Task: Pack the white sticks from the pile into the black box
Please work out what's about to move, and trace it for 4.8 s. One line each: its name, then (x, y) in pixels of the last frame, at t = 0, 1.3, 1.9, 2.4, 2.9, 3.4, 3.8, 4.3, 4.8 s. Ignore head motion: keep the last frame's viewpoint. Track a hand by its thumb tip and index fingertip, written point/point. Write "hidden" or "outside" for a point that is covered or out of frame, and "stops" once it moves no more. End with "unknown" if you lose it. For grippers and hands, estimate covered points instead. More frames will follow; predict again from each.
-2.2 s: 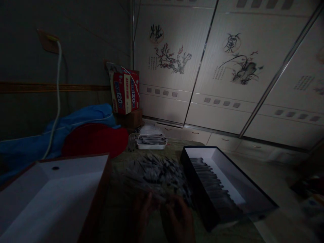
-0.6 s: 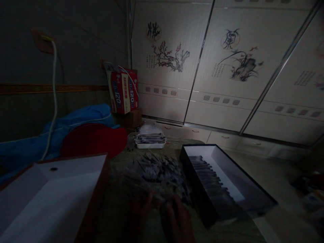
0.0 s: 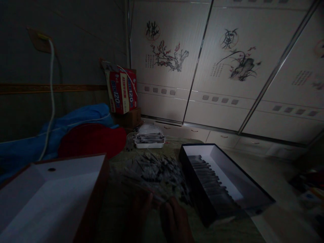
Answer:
translucent white pen-like stick: (153, 196) (156, 199) (158, 199) (174, 193) (172, 195) (163, 200) (161, 201) (160, 203) (157, 198)
right hand: (167, 207)/(162, 210) (165, 213)/(164, 206) (164, 210)/(163, 198) (175, 200)/(172, 194) (174, 202)/(171, 195) (166, 205)/(163, 208) (165, 207)/(162, 209) (164, 210)/(161, 209) (162, 211)/(159, 215)

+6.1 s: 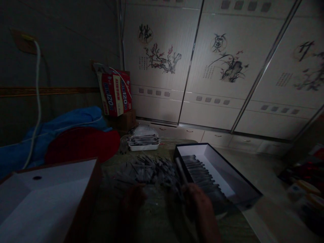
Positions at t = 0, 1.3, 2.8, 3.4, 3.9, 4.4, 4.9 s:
translucent white pen-like stick: (182, 173) (183, 162) hidden hidden hidden hidden hidden
translucent white pen-like stick: hidden hidden (148, 189) (143, 189) (139, 187) (138, 188) (142, 189)
left hand: (143, 187)/(147, 188) (146, 191)/(149, 190) (149, 193)/(153, 191) (147, 190)/(147, 188) (144, 187)/(145, 190) (138, 184)/(139, 184) (141, 184)/(141, 186)
right hand: (190, 187)/(182, 190) (184, 163)/(180, 162) (165, 183)/(163, 185) (165, 170)/(164, 171) (165, 172)/(165, 173) (168, 206)/(169, 207) (168, 205)/(168, 209)

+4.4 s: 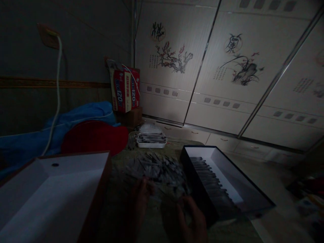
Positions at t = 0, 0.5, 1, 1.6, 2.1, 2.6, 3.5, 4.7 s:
translucent white pen-like stick: (148, 184) (151, 185) (152, 187) (152, 185) (153, 186) (156, 187) (159, 188) (161, 190)
left hand: (148, 180)/(148, 180) (151, 180)/(150, 183) (153, 186)/(150, 185) (152, 185)/(151, 183) (154, 183)/(152, 183) (158, 184)/(155, 186) (159, 186)/(158, 188) (160, 187)/(159, 189)

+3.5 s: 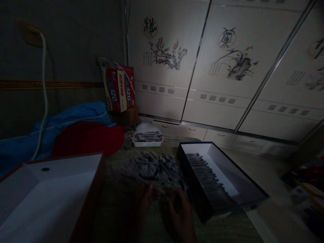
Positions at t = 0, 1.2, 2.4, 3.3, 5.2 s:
translucent white pen-like stick: (154, 187) (157, 189) (158, 191) (158, 192) (188, 176)
right hand: (167, 199)/(167, 198) (169, 197)/(166, 197) (168, 202)/(168, 194) (168, 206)/(168, 196) (189, 188)/(184, 185)

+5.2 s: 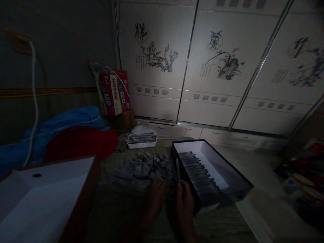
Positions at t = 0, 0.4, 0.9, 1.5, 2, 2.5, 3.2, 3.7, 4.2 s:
translucent white pen-like stick: (178, 173) (167, 186) (150, 193) (151, 193) (148, 191) (189, 156) (186, 149) hidden hidden
right hand: (179, 184)/(175, 182) (168, 195)/(168, 188) (155, 200)/(154, 199) (154, 202)/(152, 208) (154, 199)/(151, 212) (194, 169)/(189, 168) (186, 152)/(186, 147) (187, 144)/(184, 143) (157, 201)/(150, 195)

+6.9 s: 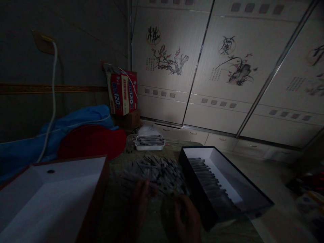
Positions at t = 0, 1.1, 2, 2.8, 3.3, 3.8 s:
translucent white pen-like stick: (151, 185) (155, 188) (156, 189) (162, 192) stops
left hand: (150, 181)/(150, 184) (155, 185)/(153, 186) (156, 184)/(153, 187) (162, 188)/(160, 189) stops

